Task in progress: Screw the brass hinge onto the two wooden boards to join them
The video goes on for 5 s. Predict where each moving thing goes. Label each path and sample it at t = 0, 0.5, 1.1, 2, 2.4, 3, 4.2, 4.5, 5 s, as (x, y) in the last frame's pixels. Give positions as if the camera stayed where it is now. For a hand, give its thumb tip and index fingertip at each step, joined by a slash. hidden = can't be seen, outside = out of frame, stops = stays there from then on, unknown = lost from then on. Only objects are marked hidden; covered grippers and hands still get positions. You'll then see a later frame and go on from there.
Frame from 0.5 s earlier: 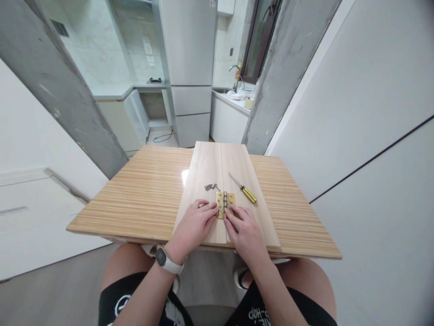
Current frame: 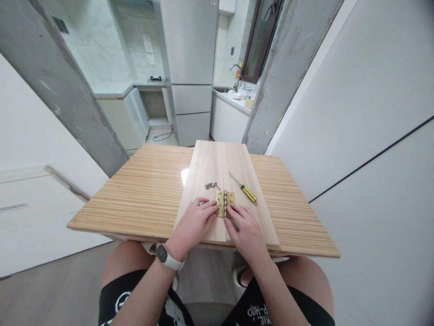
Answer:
left hand: (215, 214)/(224, 208) (222, 246)/(220, 207) stops
right hand: (228, 218)/(224, 207) (230, 243)/(237, 213) (229, 241)/(237, 212) (229, 239)/(233, 212) stops

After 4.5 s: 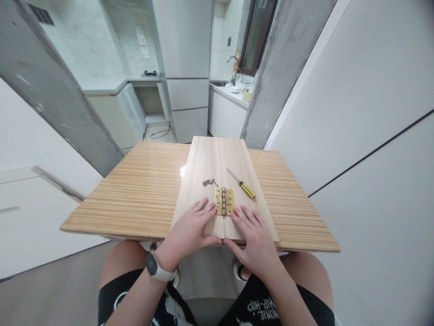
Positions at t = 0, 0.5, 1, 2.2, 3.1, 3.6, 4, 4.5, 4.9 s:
yellow and black screwdriver: (244, 187) (244, 187) (244, 187) hidden (242, 184) (243, 186) (244, 187) (257, 185) (266, 187)
left hand: (220, 245)/(221, 208) (220, 245)/(220, 208) (220, 245)/(219, 207) (212, 193)/(215, 184) (218, 187)/(219, 189) (214, 183)/(215, 184) (212, 180)/(213, 182) (217, 187)/(220, 187) (218, 189)/(220, 190)
right hand: (229, 238)/(229, 214) (229, 238)/(230, 213) (227, 241)/(232, 211) (224, 187)/(222, 190) (251, 191)/(254, 193) (251, 193)/(253, 195) (248, 194)/(250, 195) (263, 183)/(266, 184) (278, 183)/(276, 182)

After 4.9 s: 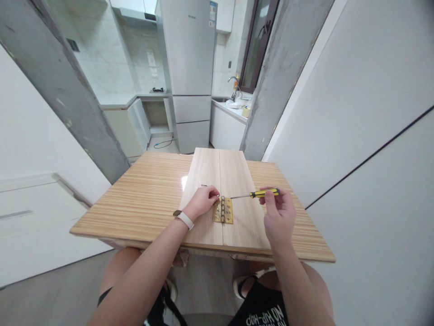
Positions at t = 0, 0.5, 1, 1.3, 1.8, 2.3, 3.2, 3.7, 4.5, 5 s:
yellow and black screwdriver: (258, 194) (244, 189) (231, 182) (227, 179) (223, 177) stops
right hand: (269, 191)/(268, 191) (250, 185)/(251, 179) (235, 176)/(235, 171) (228, 173)/(225, 165) (218, 175)/(218, 169) (229, 161)/(217, 165) (226, 161)/(217, 167) (219, 164)/(222, 166) (219, 164)/(221, 166) (222, 162)/(217, 168)

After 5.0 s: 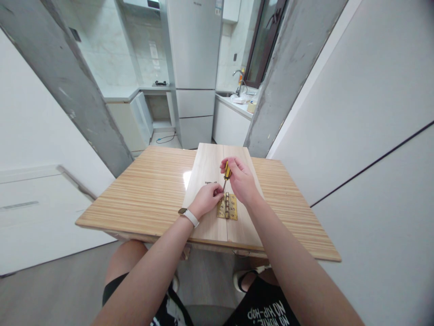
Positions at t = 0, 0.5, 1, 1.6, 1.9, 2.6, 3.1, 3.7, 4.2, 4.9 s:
right hand: (230, 158)/(224, 163) (223, 163)/(227, 164) (231, 159)/(224, 165) (225, 161)/(227, 166) (230, 161)/(223, 165) (222, 163)/(227, 165) (228, 162)/(222, 163) (222, 164)/(226, 164) (227, 162)/(223, 166) (231, 162)/(227, 166)

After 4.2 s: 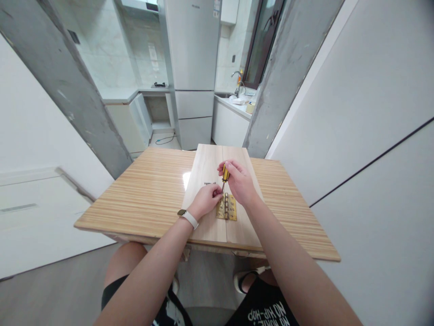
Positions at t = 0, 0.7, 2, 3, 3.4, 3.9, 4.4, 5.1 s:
left hand: (221, 195)/(221, 197) (221, 196)/(221, 197) (230, 204)/(223, 195) stops

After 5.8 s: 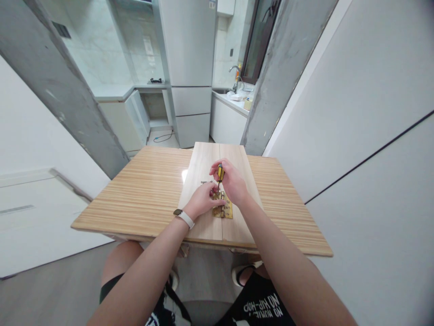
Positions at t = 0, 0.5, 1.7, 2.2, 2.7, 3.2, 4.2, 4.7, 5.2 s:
left hand: (226, 203)/(219, 194) (227, 202)/(218, 194) (227, 202)/(219, 193) (227, 202)/(219, 193) (226, 202)/(219, 193) (226, 202)/(219, 192) (222, 191)/(217, 187) (221, 178)/(222, 174) (220, 179)/(221, 179)
right hand: (221, 162)/(215, 168) (217, 163)/(215, 169) (217, 161)/(214, 167) (215, 163)/(222, 166) (221, 160)/(215, 168) (210, 166)/(214, 169) (214, 168)/(215, 169) (213, 167)/(220, 172) (219, 170)/(211, 164)

